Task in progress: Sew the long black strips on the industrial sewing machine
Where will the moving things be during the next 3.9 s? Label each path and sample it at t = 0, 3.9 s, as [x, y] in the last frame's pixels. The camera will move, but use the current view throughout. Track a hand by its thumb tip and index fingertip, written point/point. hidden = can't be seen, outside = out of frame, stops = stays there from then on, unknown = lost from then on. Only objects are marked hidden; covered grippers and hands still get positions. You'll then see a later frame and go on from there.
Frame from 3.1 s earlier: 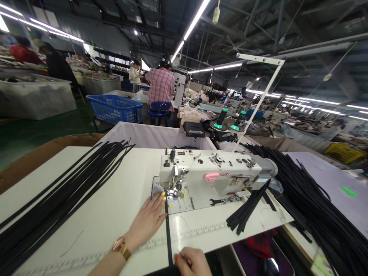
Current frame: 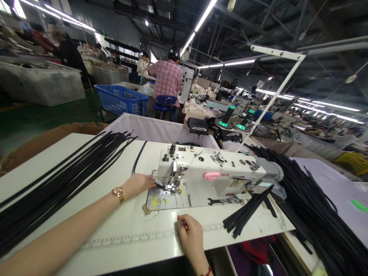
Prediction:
left hand: [156, 184]/[155, 183] [164, 210]/[164, 193]

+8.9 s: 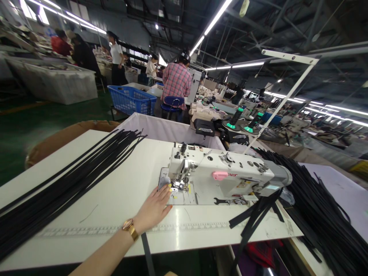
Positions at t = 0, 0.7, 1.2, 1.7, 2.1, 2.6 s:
long black strip: [147, 251] [145, 250] [172, 225] stops

